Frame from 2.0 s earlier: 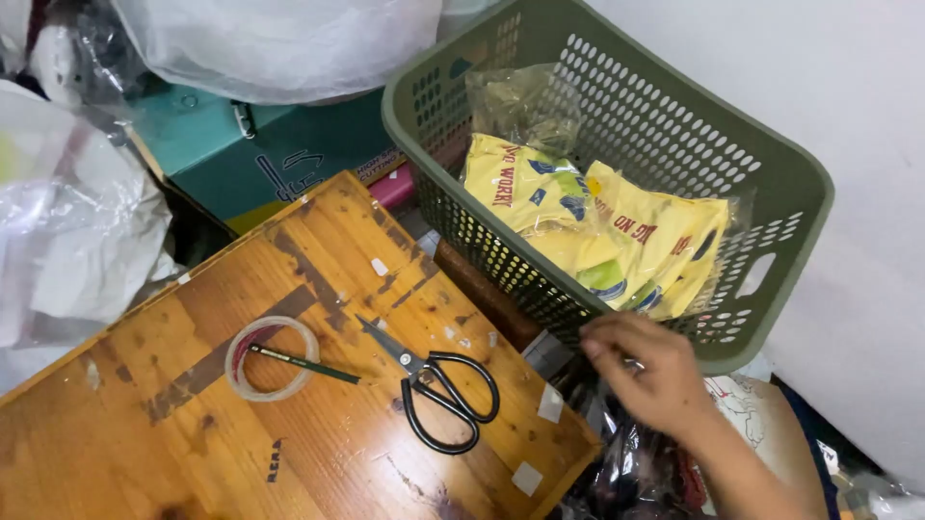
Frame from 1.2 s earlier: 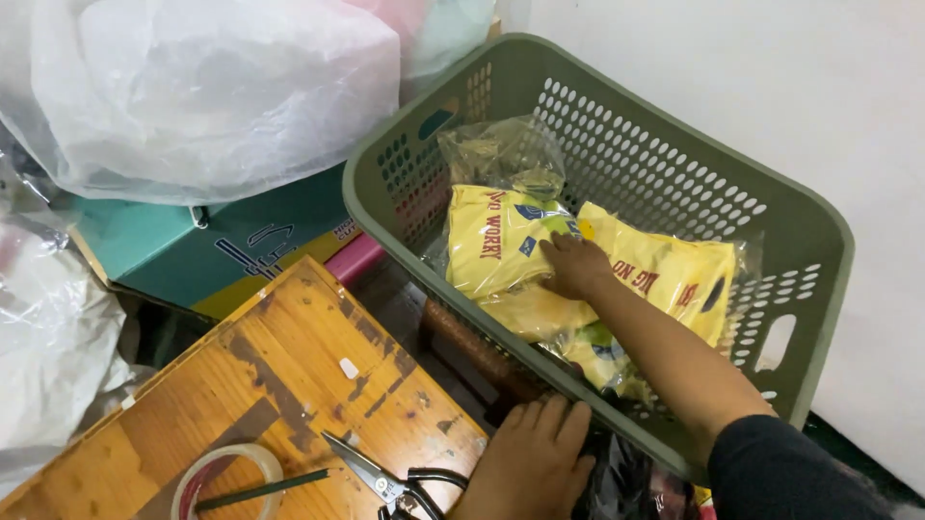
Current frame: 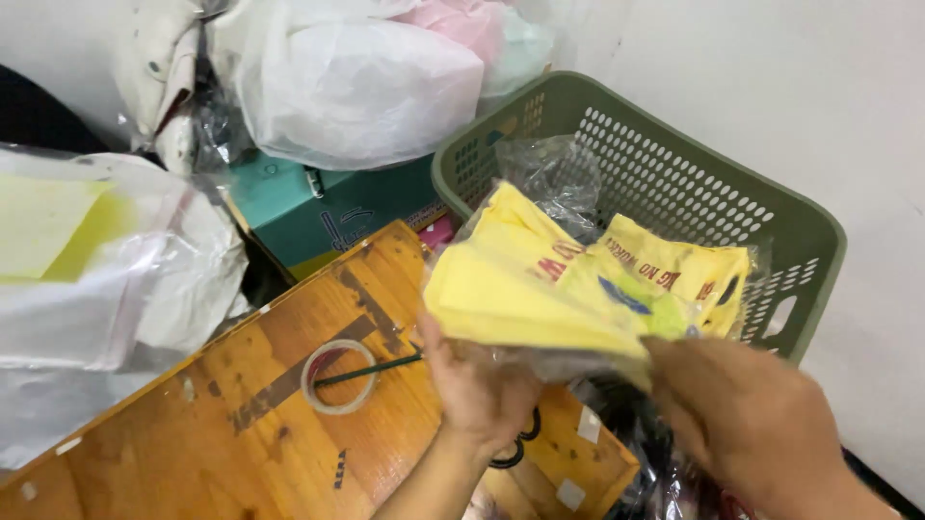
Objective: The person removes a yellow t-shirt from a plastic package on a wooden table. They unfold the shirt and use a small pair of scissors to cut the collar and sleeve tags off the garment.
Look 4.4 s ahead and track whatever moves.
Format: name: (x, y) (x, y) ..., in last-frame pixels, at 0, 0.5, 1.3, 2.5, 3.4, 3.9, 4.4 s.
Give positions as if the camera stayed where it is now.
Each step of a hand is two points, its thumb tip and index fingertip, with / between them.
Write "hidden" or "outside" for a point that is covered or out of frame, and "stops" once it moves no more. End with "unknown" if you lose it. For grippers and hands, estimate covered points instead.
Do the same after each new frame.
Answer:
yellow printed t-shirt: (535, 289) outside outside outside outside outside outside
clear plastic shirt bag: (535, 296) outside outside outside outside outside outside
right hand: (664, 384)/(647, 336) outside outside outside outside outside outside

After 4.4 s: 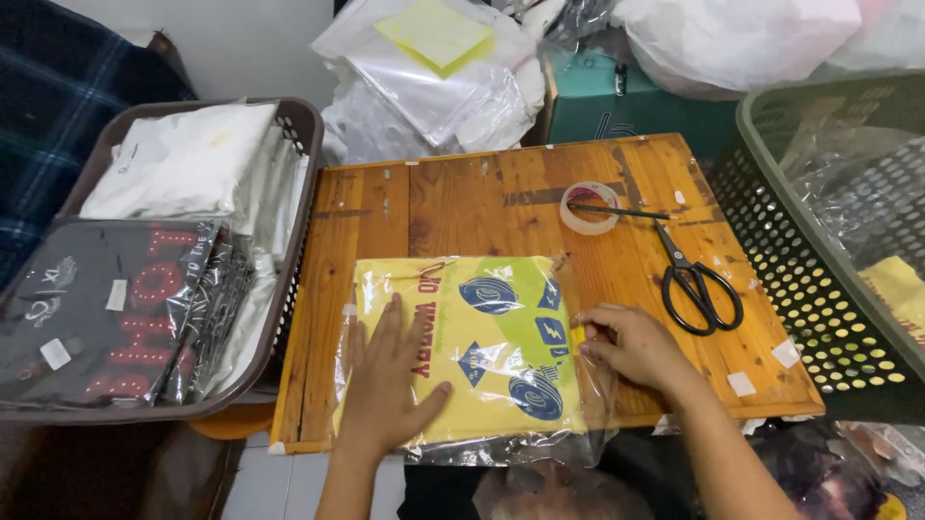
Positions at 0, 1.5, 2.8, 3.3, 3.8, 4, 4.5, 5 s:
yellow printed t-shirt: (462, 347) (442, 339) (438, 330) (435, 336) (428, 333) (426, 336) (448, 340) (462, 345)
clear plastic shirt bag: (470, 357) (442, 342) (438, 330) (435, 336) (428, 333) (426, 336) (448, 340) (462, 345)
yellow and white size label: (580, 334) (573, 318) (701, 459) hidden hidden hidden hidden hidden
small white sticker: hidden (546, 322) hidden hidden hidden (520, 324) (541, 349) (641, 321)
left hand: (454, 387)/(431, 311) (457, 317)/(467, 303) (437, 315)/(459, 294) (441, 317)/(466, 299) (436, 313)/(464, 296) (430, 320)/(447, 301) (435, 323)/(463, 306) (423, 326)/(440, 309)
right hand: (585, 345)/(574, 328) (580, 330)/(577, 332) (709, 457)/(713, 458) (631, 417)/(627, 405) (522, 314)/(515, 312) (526, 323)/(516, 322) (545, 344)/(547, 352) (635, 322)/(656, 322)

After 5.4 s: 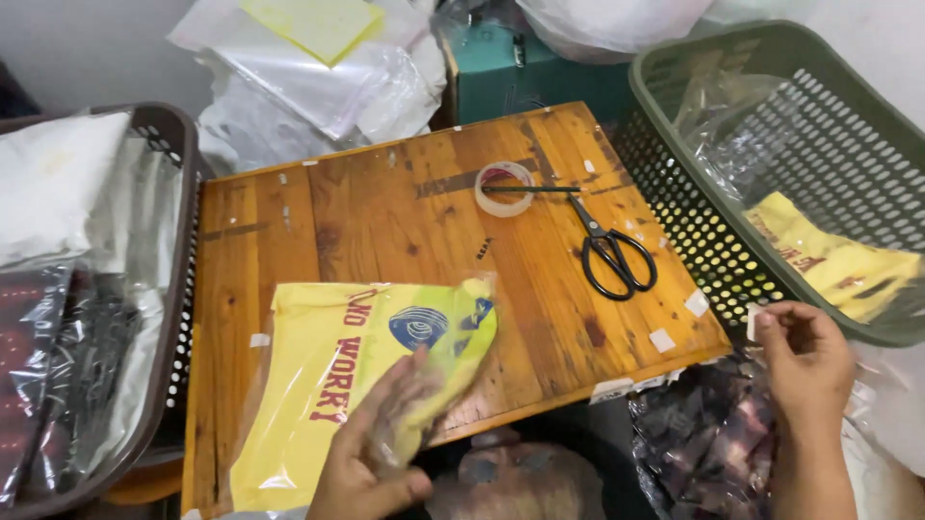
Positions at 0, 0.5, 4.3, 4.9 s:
yellow printed t-shirt: (369, 378) (394, 393) (359, 321) (354, 325)
clear plastic shirt bag: (369, 383) (396, 398) (369, 329) (374, 340)
roll of clear tape: (503, 188) (503, 188) (539, 110) (542, 113)
dark green pencil: (532, 189) (532, 189) (568, 107) (570, 110)
left hand: (400, 460)/(412, 363) (314, 431)/(274, 380) (220, 336)/(229, 326) (242, 328)/(251, 298)
right hand: (759, 316)/(770, 310) (708, 326)/(707, 308) (511, 143)/(508, 96) (487, 292)/(473, 275)

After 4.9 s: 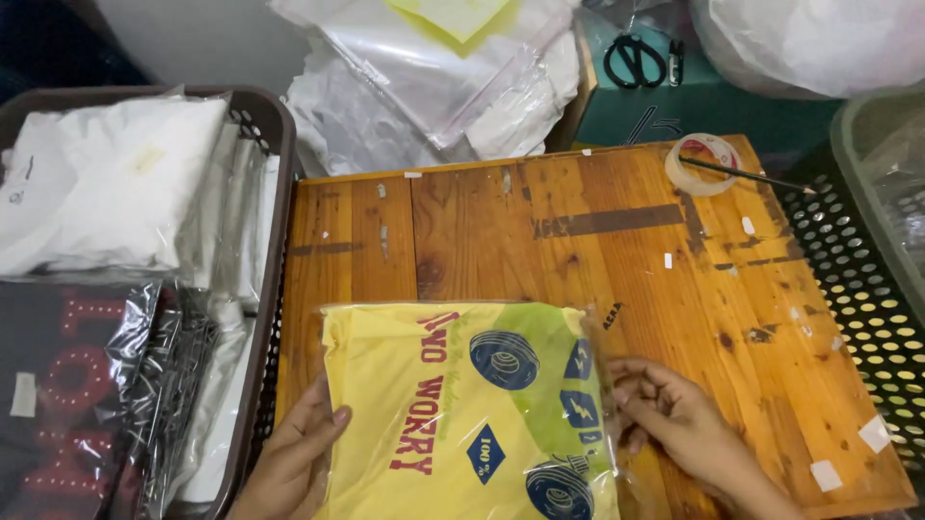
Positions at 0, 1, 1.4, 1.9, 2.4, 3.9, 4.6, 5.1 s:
yellow printed t-shirt: (462, 419) (475, 425) (482, 408) (586, 327) (603, 343) (566, 356) (663, 431) (632, 398)
clear plastic shirt bag: (470, 419) (489, 418) (493, 397) (164, 377) (150, 374) (114, 379) stops
left hand: (344, 413)/(349, 361) (340, 411)/(360, 398) (305, 407)/(330, 382) outside/(21, 370) (23, 401)/outside (434, 367)/(436, 319) (334, 446)/(356, 424) (484, 412)/(481, 399)
right hand: (620, 403)/(600, 372) (615, 384)/(602, 362) (607, 382)/(591, 363) (687, 335)/(678, 308) (556, 344)/(572, 292) (742, 388)/(773, 356) outside outside

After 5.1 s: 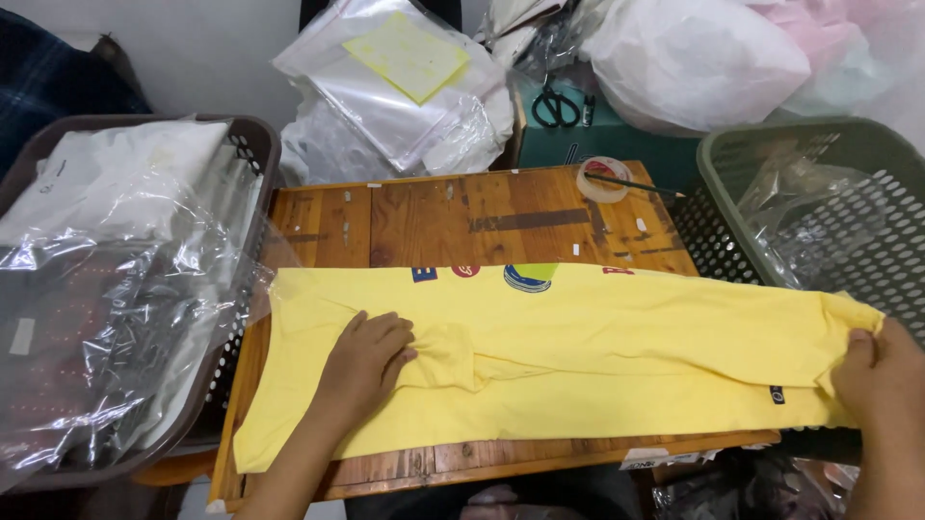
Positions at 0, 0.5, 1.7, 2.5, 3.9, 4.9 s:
yellow printed t-shirt: (542, 354) (545, 354) (479, 346) (489, 345) (524, 336) (533, 325)
left hand: (409, 349)/(409, 342) (373, 341)/(370, 329) (417, 362)/(431, 341) (350, 410)/(360, 421) (476, 299)/(483, 292) (479, 316)/(482, 319)

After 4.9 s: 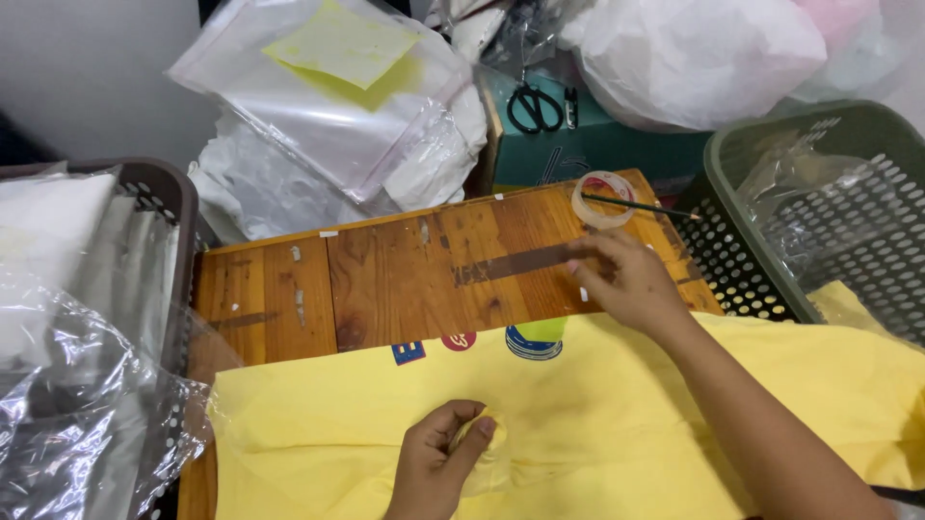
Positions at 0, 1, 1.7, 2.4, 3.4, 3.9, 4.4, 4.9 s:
yellow printed t-shirt: (556, 426) (488, 389) (511, 414) (511, 431) (518, 436) stops
small black thread snips: (571, 107) (590, 111) (477, 385) (483, 390) stops
left hand: (487, 421)/(490, 420) (463, 395)/(469, 394) (457, 396)/(459, 388) (467, 404)/(466, 396) stops
right hand: (573, 265)/(570, 247) (591, 132)/(599, 104) (497, 379)/(483, 377) (496, 382)/(505, 398) stops

